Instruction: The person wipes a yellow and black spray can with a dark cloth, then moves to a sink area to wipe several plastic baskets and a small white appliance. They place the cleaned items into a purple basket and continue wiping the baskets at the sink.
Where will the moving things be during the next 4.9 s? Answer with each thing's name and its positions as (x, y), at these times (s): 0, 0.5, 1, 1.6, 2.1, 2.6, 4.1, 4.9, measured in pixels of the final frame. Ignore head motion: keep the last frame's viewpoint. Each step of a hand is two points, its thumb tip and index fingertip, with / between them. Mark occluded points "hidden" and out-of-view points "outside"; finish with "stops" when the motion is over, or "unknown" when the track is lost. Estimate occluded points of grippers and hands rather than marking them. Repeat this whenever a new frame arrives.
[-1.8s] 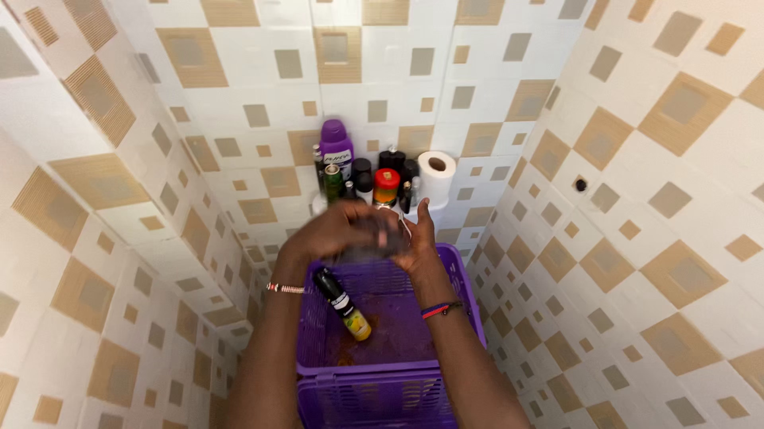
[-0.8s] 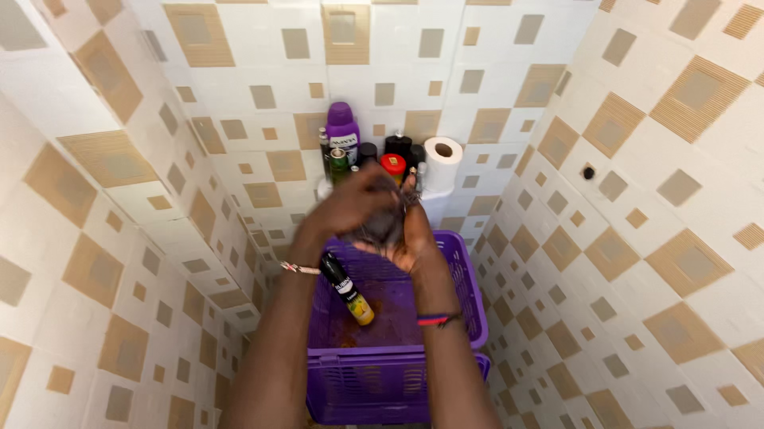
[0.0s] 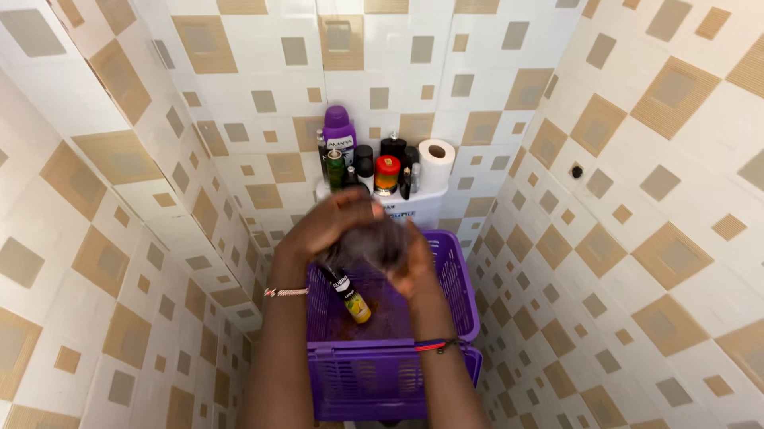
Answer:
dark cloth: (370, 243) (399, 280) (435, 228) (389, 246) (388, 243) (386, 214) (412, 186) (415, 192)
small metal scissors-like tool: hidden hidden hidden (429, 251) hidden hidden (450, 170) (437, 149)
left hand: (379, 210)/(384, 210) (419, 263)/(417, 264) (458, 234)/(413, 210) (408, 228)/(393, 226) (393, 206)/(385, 208) (399, 222)/(377, 195) (427, 185)/(414, 175) (431, 184)/(415, 177)
right hand: (411, 219)/(385, 224) (414, 226)/(387, 239) (435, 219)/(407, 217) (430, 220)/(413, 219) (397, 217)/(379, 217) (409, 203)/(395, 198) (451, 153)/(444, 159) (434, 144)/(441, 143)

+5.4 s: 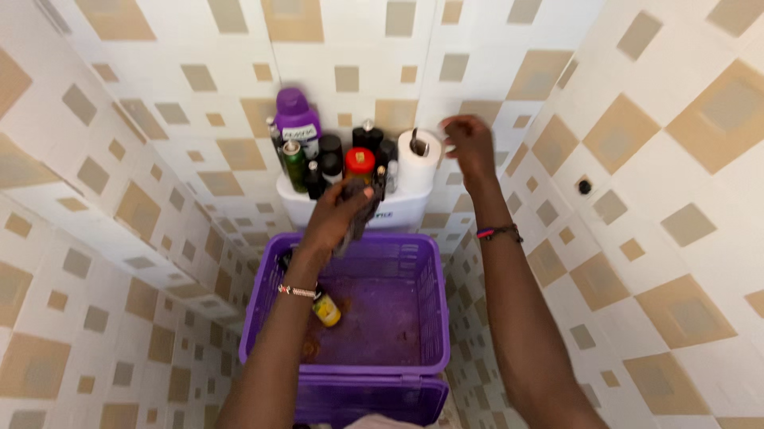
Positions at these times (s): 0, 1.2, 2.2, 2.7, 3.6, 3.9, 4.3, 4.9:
dark cloth: (361, 212) (235, 221) (406, 223) (331, 175) (283, 123) (379, 234) (342, 214) (348, 260)
yellow and black spray can: (313, 292) (309, 244) (369, 131) (352, 106) (319, 217) (389, 197) (351, 160) (368, 204)
left hand: (370, 192)/(366, 185) (211, 201)/(227, 178) (422, 262)/(407, 234) (332, 205)/(319, 178) (288, 125)/(268, 99) (371, 250)/(358, 218) (337, 246)/(326, 212) (343, 270)/(343, 239)
right hand: (448, 124)/(446, 124) (303, 266)/(306, 229) (388, 154)/(362, 140) (369, 158)/(341, 151) (339, 215)/(335, 199) (386, 220)/(361, 204) (368, 172)/(335, 180) (378, 223)/(370, 200)

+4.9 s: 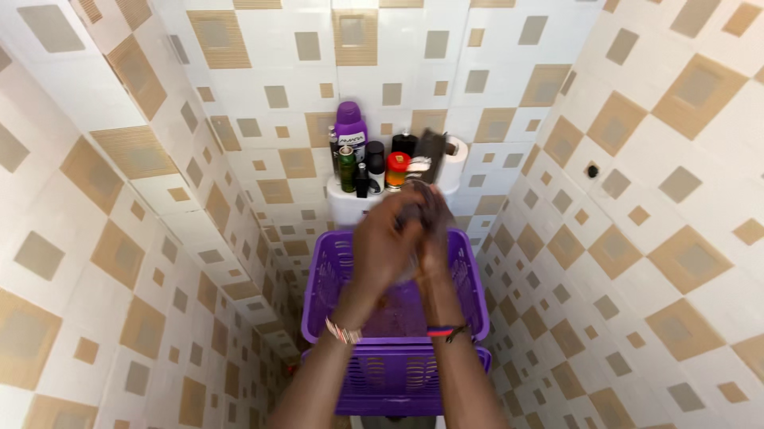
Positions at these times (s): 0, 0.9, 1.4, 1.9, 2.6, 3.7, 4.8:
dark cloth: (418, 212) (426, 208) (421, 219) (397, 236) (346, 236) (279, 245) (310, 248)
yellow and black spray can: (421, 181) (407, 250) (417, 187) (404, 206) (392, 204) (361, 206) (379, 201)
left hand: (414, 220)/(414, 195) (420, 229)/(411, 204) (420, 246)/(411, 225) (394, 244)/(378, 230) (385, 255)/(330, 240) (310, 254)/(295, 251) (339, 253)/(330, 248)
right hand: (433, 193)/(421, 181) (442, 243)/(404, 240) (421, 199)/(398, 195) (398, 212)/(391, 212) (374, 209)/(374, 211) (328, 219)/(340, 211) (366, 183)/(368, 177)

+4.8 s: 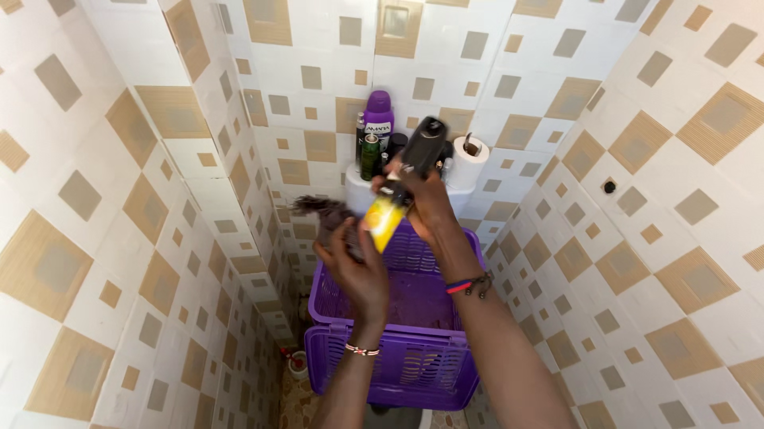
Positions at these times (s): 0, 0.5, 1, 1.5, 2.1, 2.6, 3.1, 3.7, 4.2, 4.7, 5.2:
dark cloth: (333, 222) (362, 243) (388, 271) (376, 274) (358, 233) (387, 200) (385, 196) (397, 188) (425, 195) (423, 194) (430, 225)
yellow and black spray can: (403, 185) (402, 181) (393, 188) (399, 192) (417, 207) (398, 267) (394, 279) (403, 271) (401, 281) (401, 274) (422, 270)
left hand: (362, 229)/(352, 224) (348, 228)/(360, 228) (365, 230)/(382, 231) (352, 233)/(366, 233) (375, 223)/(363, 225) (405, 206)/(383, 177) (402, 207)/(367, 175) (411, 198)/(395, 175) (430, 205)/(422, 178) (432, 214)/(423, 191) (443, 254)/(439, 235)
right hand: (394, 165)/(395, 160) (391, 153)/(391, 155) (383, 165)/(373, 163) (391, 174)/(386, 166) (407, 174)/(429, 168) (413, 217)/(385, 229) (410, 232)/(388, 226) (414, 222)/(389, 243) (416, 232)/(388, 237) (425, 223)/(398, 231) (443, 226)/(413, 225)

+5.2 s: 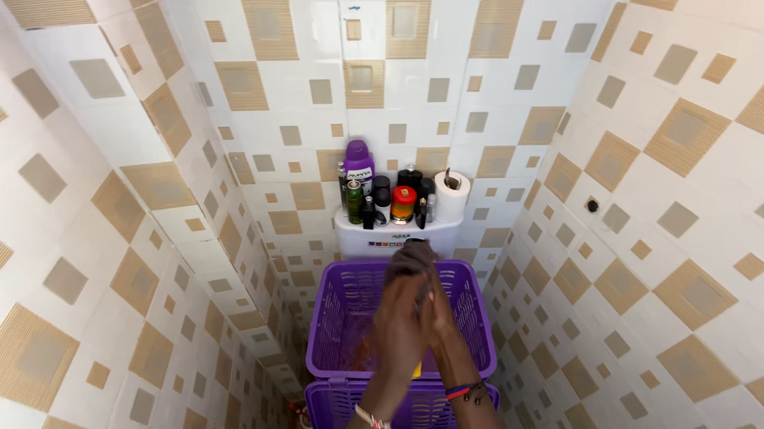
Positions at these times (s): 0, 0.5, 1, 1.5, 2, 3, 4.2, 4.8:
dark cloth: (412, 267) (378, 265) (356, 281) (373, 299) (395, 267) (358, 280) (369, 303) (368, 287)
yellow and black spray can: (415, 310) (395, 344) (375, 360) (378, 356) (393, 342) (385, 303) (404, 277) (385, 292)
left hand: (429, 296)/(422, 276) (360, 256)/(367, 240) (376, 274)/(372, 261) (381, 285)/(386, 277) (396, 259)/(385, 244) (368, 273)/(365, 267) (396, 283)/(388, 268) (379, 270)/(369, 270)
right hand: (431, 263)/(401, 265) (379, 288)/(364, 302) (332, 326)/(344, 298) (347, 353)/(355, 338) (370, 304)/(383, 274) (373, 270)/(383, 259) (415, 232)/(412, 233) (389, 255)/(389, 244)

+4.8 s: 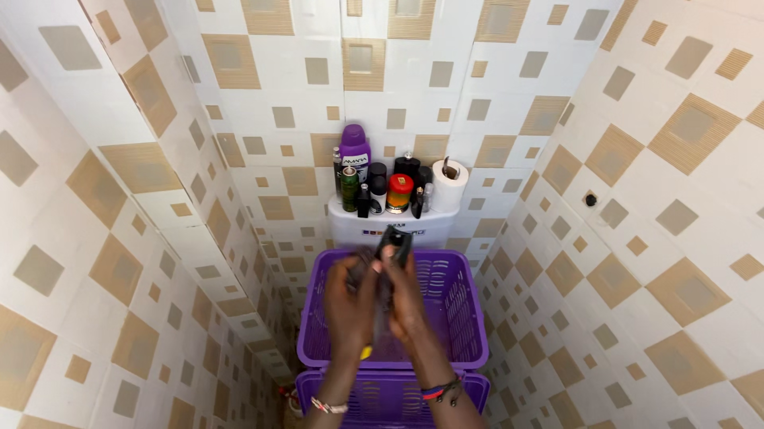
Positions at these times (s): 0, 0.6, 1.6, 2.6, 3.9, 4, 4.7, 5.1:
dark cloth: (368, 284) (341, 310) (361, 261) (355, 257) (391, 250) (327, 262) (335, 259) (397, 300)
yellow and black spray can: (384, 288) (368, 292) (384, 278) (409, 294) (421, 295) (416, 299) (418, 293) (420, 289)
left hand: (380, 266)/(369, 266) (351, 261)/(361, 255) (362, 223)/(356, 224) (361, 248)/(350, 233) (385, 272)/(400, 245) (385, 267)/(399, 239) (390, 269)/(408, 244) (410, 283)/(416, 249)
right hand: (390, 252)/(389, 239) (374, 228)/(353, 238) (373, 235)/(384, 208) (395, 277)/(411, 235) (396, 273)/(415, 236) (392, 270)/(410, 231) (396, 263)/(417, 231) (427, 247)/(423, 236)

